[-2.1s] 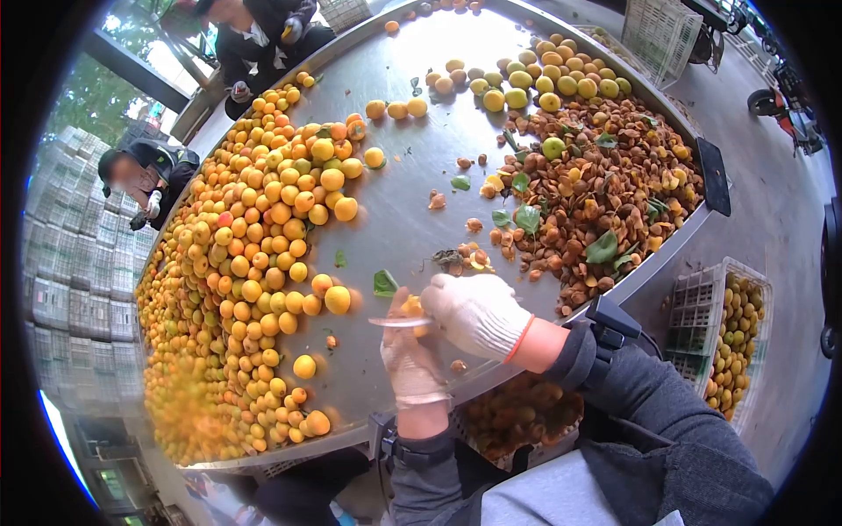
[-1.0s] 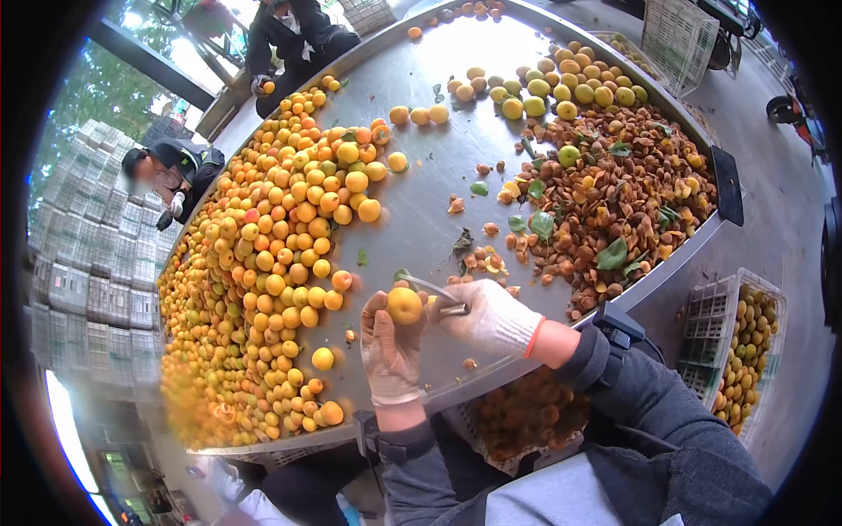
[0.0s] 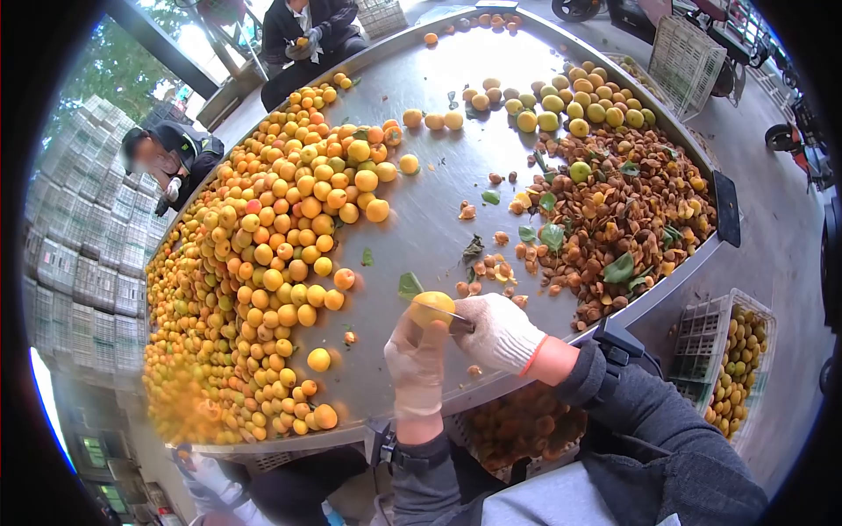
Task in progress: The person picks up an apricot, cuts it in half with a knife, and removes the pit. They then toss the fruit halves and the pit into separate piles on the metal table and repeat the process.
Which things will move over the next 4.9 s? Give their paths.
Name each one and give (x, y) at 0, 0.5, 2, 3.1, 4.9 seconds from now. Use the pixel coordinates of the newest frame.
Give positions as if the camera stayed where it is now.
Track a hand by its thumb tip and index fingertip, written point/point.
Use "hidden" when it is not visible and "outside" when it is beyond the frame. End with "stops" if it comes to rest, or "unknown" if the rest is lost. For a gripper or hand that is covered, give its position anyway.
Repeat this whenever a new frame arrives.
curved knife with red handle: (454, 317) (458, 321) (518, 349) (565, 240) (535, 224)
orange apricot: (432, 310) (435, 313) (434, 328) (467, 323) (474, 340)
left hand: (447, 322)/(435, 297) (452, 323)/(440, 291) (399, 310)/(425, 294) (438, 299)/(455, 294) (436, 302)/(479, 317)
right hand: (456, 328)/(441, 316) (459, 325)/(449, 315) (511, 364)/(486, 357) (502, 250)/(495, 235) (484, 269)/(474, 253)

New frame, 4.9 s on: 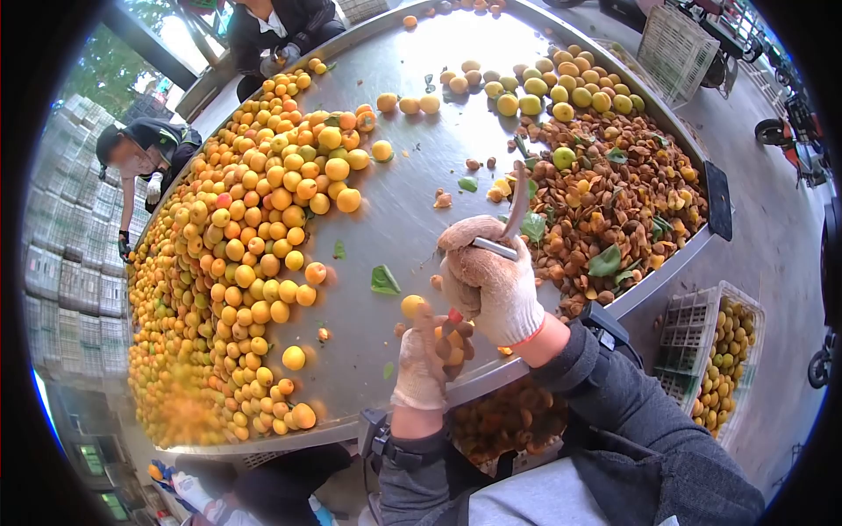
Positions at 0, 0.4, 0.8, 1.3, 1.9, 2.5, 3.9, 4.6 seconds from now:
curved knife with red handle: (513, 217) (506, 216) (485, 223) (443, 282) (489, 226) (444, 271) (431, 320) (436, 320)
orange apricot: (447, 342) (448, 340) (433, 334) (396, 329) hidden hidden hidden hidden
left hand: (406, 301)/(454, 314) (393, 304)/(445, 302) (395, 301)/(446, 312) (356, 309)/(402, 300) (479, 382)/(479, 363) (421, 316)/(398, 285) (420, 321)/(410, 295) (436, 323)/(401, 296)
right hand: (456, 268)/(444, 250) (448, 270)/(440, 257) (454, 236)/(447, 223) (441, 293)/(440, 272) (463, 261)/(460, 255) (442, 312)/(433, 306) (432, 329)/(422, 318) (437, 328)/(420, 315)

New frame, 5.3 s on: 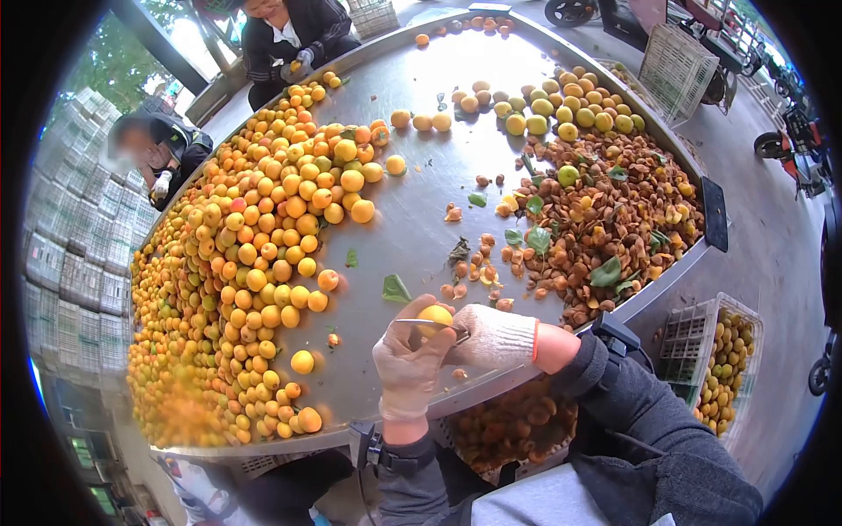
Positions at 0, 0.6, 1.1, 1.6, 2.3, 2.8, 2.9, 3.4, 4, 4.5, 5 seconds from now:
curved knife with red handle: (434, 325) (470, 258) (545, 227) (480, 302) (533, 218) (444, 297) (468, 263) (459, 251) (448, 281) (446, 270) (437, 326)
small yellow apricot: (434, 320) (431, 321) (438, 326) (436, 324) (433, 321) (418, 311) (443, 347) hidden hidden hidden hidden
orange apricot: (309, 419) (309, 419) (309, 419) (309, 419) (309, 419) (309, 419) (309, 419) (306, 416) (423, 319) (400, 319) (405, 317)
left hand: (454, 328)/(430, 298) (435, 322)/(423, 297) (411, 312)/(442, 300) (445, 310)/(453, 300) (418, 306)/(428, 292) (423, 315)/(415, 295) (430, 338)/(429, 319) (320, 415)/(295, 414) (445, 335)/(414, 296) (404, 336)/(391, 300) (414, 342)/(391, 298)
right hand: (446, 358)/(443, 357) (452, 308)/(447, 300) (486, 269)/(474, 255) (458, 301)/(446, 289) (490, 231)/(488, 215) (433, 299)/(436, 290) (447, 267)/(443, 261) (438, 283)/(435, 277) (434, 311)/(431, 307) (442, 309)/(437, 304) (442, 342)/(426, 321)

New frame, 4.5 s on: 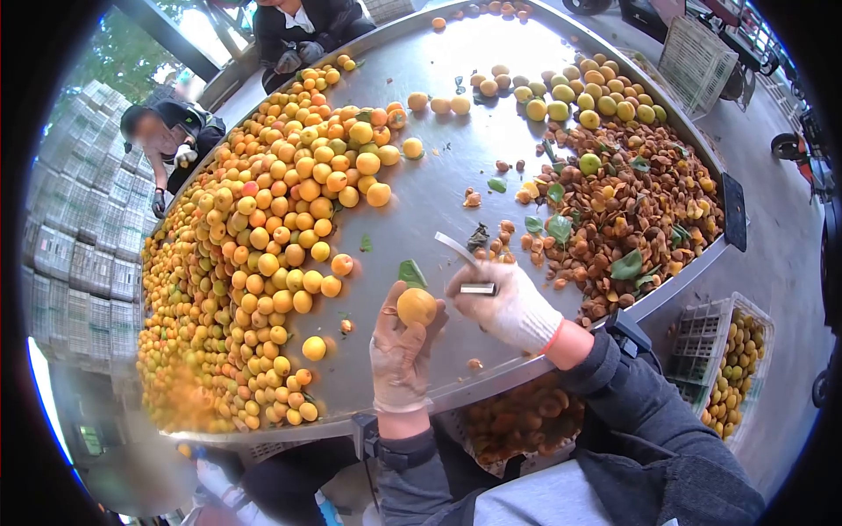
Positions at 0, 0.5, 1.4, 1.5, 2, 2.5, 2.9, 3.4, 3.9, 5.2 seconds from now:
curved knife with red handle: (466, 258) (455, 315) (460, 321) (466, 326) (464, 326) (447, 318) (481, 277) (572, 219) (531, 269) (442, 319)
orange apricot: (417, 308) (422, 306) (438, 312) (440, 315) (436, 315) (443, 316) (462, 312) (463, 329) hidden (436, 311)
left hand: (420, 325)/(407, 287) (430, 332)/(408, 285) (453, 326)/(437, 290) (462, 327)/(442, 292) (448, 328)/(432, 286) (467, 327)/(436, 288) (470, 311)/(446, 283) (436, 306)/(463, 293) (467, 306)/(482, 317) (423, 306)/(425, 287)
right hand: (460, 298)/(455, 293) (459, 332)/(443, 310) (455, 326)/(448, 313) (457, 326)/(450, 312) (457, 328)/(446, 313) (464, 348)/(459, 350) (473, 310)/(462, 279) (528, 261)/(512, 248) (482, 282)/(470, 275) (465, 314)/(463, 309)

